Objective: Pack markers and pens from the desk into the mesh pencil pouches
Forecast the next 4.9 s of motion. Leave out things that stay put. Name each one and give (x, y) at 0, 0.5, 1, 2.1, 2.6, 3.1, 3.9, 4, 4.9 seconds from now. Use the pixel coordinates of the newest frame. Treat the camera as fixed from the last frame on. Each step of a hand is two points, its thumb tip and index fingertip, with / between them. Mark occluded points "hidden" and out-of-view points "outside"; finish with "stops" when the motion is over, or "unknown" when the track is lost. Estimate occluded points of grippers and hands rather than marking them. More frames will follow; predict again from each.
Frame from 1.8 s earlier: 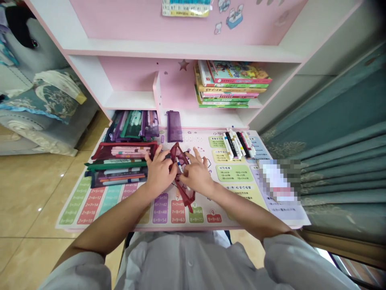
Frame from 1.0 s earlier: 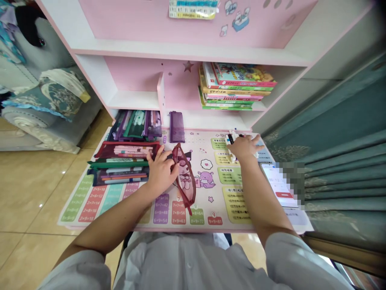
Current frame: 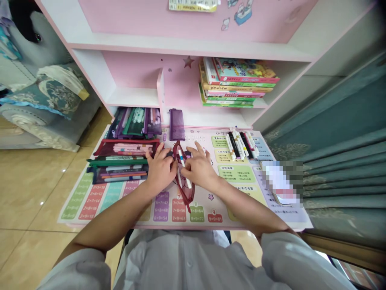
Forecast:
white marker with gray band: hidden hidden hidden (229, 143) (184, 172) (181, 174) hidden hidden hidden
black marker: (233, 145) (233, 145) (233, 145) (233, 145) (233, 145) (223, 144) (206, 144) (200, 151) (182, 172)
right hand: (184, 169)/(187, 174) (180, 169)/(181, 171) (226, 144)/(232, 140) (220, 143)/(222, 143) (182, 171)/(184, 174) (196, 148)/(197, 152) (206, 146)/(208, 151) (198, 154)/(203, 160) (196, 150)/(199, 154)

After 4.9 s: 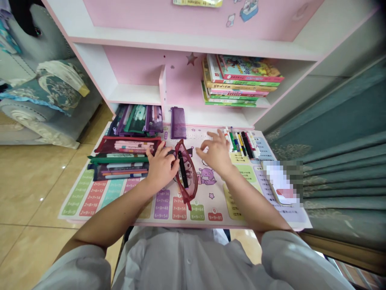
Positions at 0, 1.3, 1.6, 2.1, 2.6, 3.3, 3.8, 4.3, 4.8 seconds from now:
white marker with yellow band: hidden (223, 146) (223, 146) (223, 145) (223, 145) (204, 150) (186, 170) stops
right hand: (197, 148)/(200, 153) (185, 170)/(186, 173) (180, 170)/(182, 172) (213, 141)/(215, 142) (222, 145)/(227, 141) (202, 152)/(205, 156) (183, 171)/(185, 173) (213, 140)/(215, 140) (225, 143)/(229, 139)

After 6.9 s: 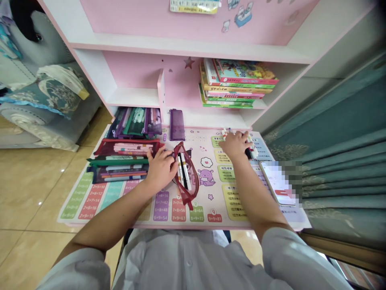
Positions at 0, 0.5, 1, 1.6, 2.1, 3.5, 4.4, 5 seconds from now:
white marker with orange band: (226, 140) (226, 139) (197, 156) (185, 168) (185, 170) hidden hidden hidden
white marker with red band: hidden hidden (228, 140) (228, 140) (227, 138) (186, 167) hidden hidden
left hand: (177, 161)/(174, 167) (176, 161)/(174, 167) (176, 161)/(175, 166) (175, 161)/(174, 168) (176, 161)/(174, 167) (175, 161)/(174, 166) (176, 164)/(177, 168) (178, 194)/(175, 172)
right hand: (222, 142)/(227, 137) (221, 142)/(228, 140) (197, 160)/(203, 165) (183, 174)/(187, 177) (221, 141)/(224, 138) (187, 175)/(191, 178) (194, 153)/(187, 153) (210, 155)/(211, 158)

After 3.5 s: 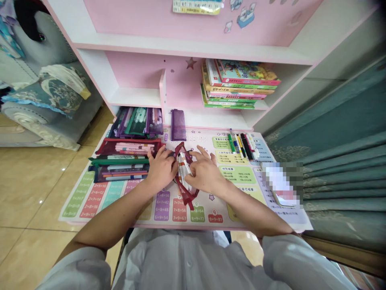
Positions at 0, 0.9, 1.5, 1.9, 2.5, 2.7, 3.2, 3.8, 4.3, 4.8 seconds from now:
red mesh pencil pouch: (186, 175) (186, 178) (188, 166) (191, 160) (194, 159) (189, 156) (184, 156) stops
left hand: (176, 161)/(175, 166) (177, 164)/(178, 168) (179, 194)/(176, 171) (168, 159)/(170, 163) (201, 154)/(199, 156) (212, 154)/(206, 159) (209, 157)/(209, 159) (206, 157)/(206, 162) (206, 158)/(206, 164) (206, 158)/(204, 164)
right hand: (188, 175)/(192, 178) (195, 153)/(188, 153) (211, 155)/(212, 159) (212, 162)/(213, 163) (211, 161)/(213, 163) (212, 161)/(215, 163) (211, 162)/(212, 162) (212, 162)/(216, 164) stops

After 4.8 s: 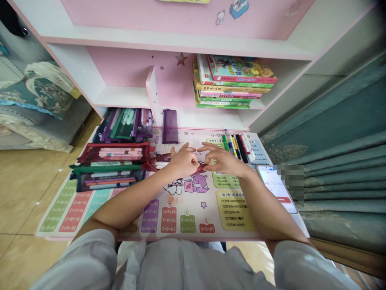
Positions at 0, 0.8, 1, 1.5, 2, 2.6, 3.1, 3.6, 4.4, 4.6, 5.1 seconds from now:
red mesh pencil pouch: (173, 163) (177, 165) (177, 166) (178, 166) (180, 167) stops
left hand: (197, 164)/(195, 171) (195, 164)/(192, 171) (195, 163)/(193, 171) (194, 163)/(191, 170) (191, 163)/(190, 169) (190, 163)/(188, 169) (187, 162)/(187, 168) (187, 162)/(185, 168) (181, 162)/(179, 168) stops
right hand: (203, 170)/(209, 170) (204, 167)/(210, 169) (204, 167)/(210, 169) (205, 167)/(211, 168) (205, 167)/(212, 168) (206, 166)/(213, 167) (207, 166)/(214, 167) stops

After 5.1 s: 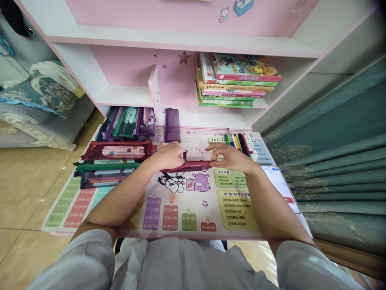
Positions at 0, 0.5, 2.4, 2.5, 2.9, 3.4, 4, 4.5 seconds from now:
left hand: (182, 161)/(179, 167) (178, 160)/(176, 166) (166, 159)/(163, 162) (166, 159)/(162, 162) (166, 158)/(161, 162) (163, 159)/(157, 162) (159, 158)/(153, 161) (155, 156)/(150, 159)

